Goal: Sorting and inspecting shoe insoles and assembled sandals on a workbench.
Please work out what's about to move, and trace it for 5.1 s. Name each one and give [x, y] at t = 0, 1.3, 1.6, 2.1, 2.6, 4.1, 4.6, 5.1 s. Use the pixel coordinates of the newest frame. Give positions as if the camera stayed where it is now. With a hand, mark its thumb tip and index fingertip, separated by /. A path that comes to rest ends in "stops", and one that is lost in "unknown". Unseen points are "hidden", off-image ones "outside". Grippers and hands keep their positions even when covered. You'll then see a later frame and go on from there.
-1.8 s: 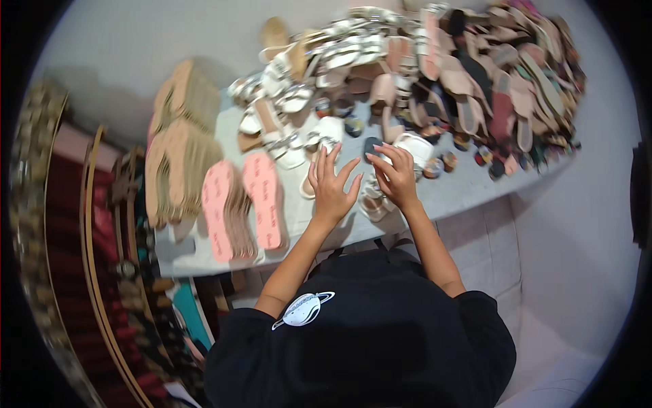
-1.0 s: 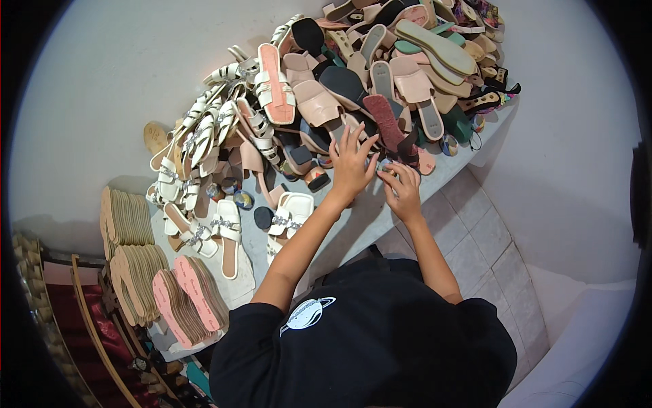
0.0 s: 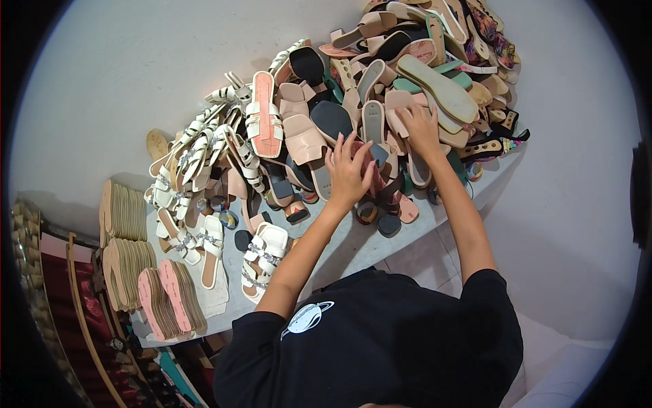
pale pink heeled mule with grey insole: [411, 135] [363, 203] [362, 212] [333, 207] [334, 182] [249, 253] [252, 251] [255, 220]
pale pink heeled mule with grey insole: [374, 125] [374, 125] [374, 125] [377, 128] [385, 109] [297, 219] [285, 215] [300, 211]
left hand: [372, 165]/[370, 144] [346, 230]/[346, 185] [340, 242]/[334, 206] [327, 246]/[305, 216] [331, 224]/[303, 196] [246, 284]/[221, 260] [244, 279]/[230, 248] [227, 228]/[192, 202]
right hand: [405, 130]/[397, 108] [365, 199]/[360, 198] [399, 143]/[398, 137] [392, 156]/[396, 147] [408, 105]/[407, 100] [293, 205]/[290, 205] [301, 213]/[290, 199] [297, 247]/[288, 214]

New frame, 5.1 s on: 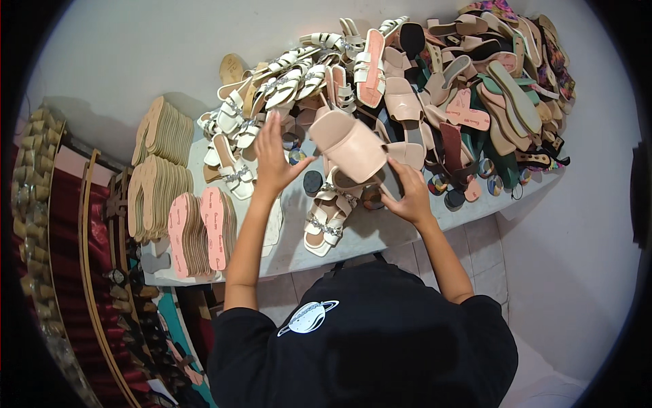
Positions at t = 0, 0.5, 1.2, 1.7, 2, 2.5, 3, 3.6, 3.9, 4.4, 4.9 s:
pale pink heeled mule with grey insole: [359, 155] [395, 151] [378, 155] [403, 168] [384, 172] [379, 180] [382, 186] [333, 182] [278, 179] [189, 147] [191, 146]
pale pink heeled mule with grey insole: [399, 159] [386, 175] [367, 192] [376, 180] [369, 180] [368, 184] hidden hidden hidden hidden hidden
bunch of white sandals with silver trim: [212, 123] [212, 123] [212, 123] [212, 123] [212, 123] [212, 123] [212, 123] [212, 123] [212, 123] [212, 123] [238, 119]
left hand: [318, 159]/[292, 119] [372, 176]/[363, 173] [351, 181]/[358, 185] [370, 199]/[362, 190] [372, 194]/[369, 193] [379, 200]/[373, 203] [382, 204]/[377, 214] [338, 202]/[321, 191] [279, 196]/[268, 188] [189, 157]/[184, 157] [193, 157]/[189, 156]
right hand: [384, 195]/[390, 158] [402, 194]/[420, 166] [370, 201]/[396, 174] [390, 208]/[413, 190] [369, 214]/[396, 194] [377, 215]/[391, 191] [382, 217]/[397, 196] [344, 202]/[356, 177] [288, 198]/[305, 176] [221, 143]/[226, 128] [221, 123]/[234, 108]

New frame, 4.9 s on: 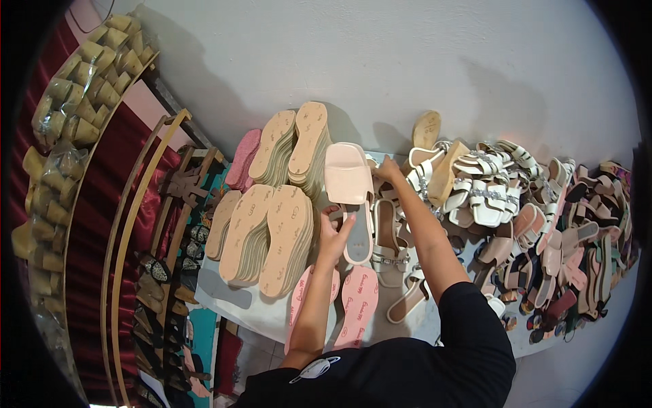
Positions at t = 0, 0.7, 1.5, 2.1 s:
pale pink heeled mule with grey insole: [349, 199] [350, 203] [351, 191] [396, 192]
bunch of white sandals with silver trim: [387, 175] [382, 185] [415, 127] [515, 145]
left hand: [352, 218]/[339, 208] [351, 220]/[337, 210] [352, 210]/[335, 199] [395, 211]/[381, 199]
right hand: [368, 171]/[384, 158] [367, 183]/[378, 183] [409, 121]/[421, 123] [518, 128]/[519, 136]

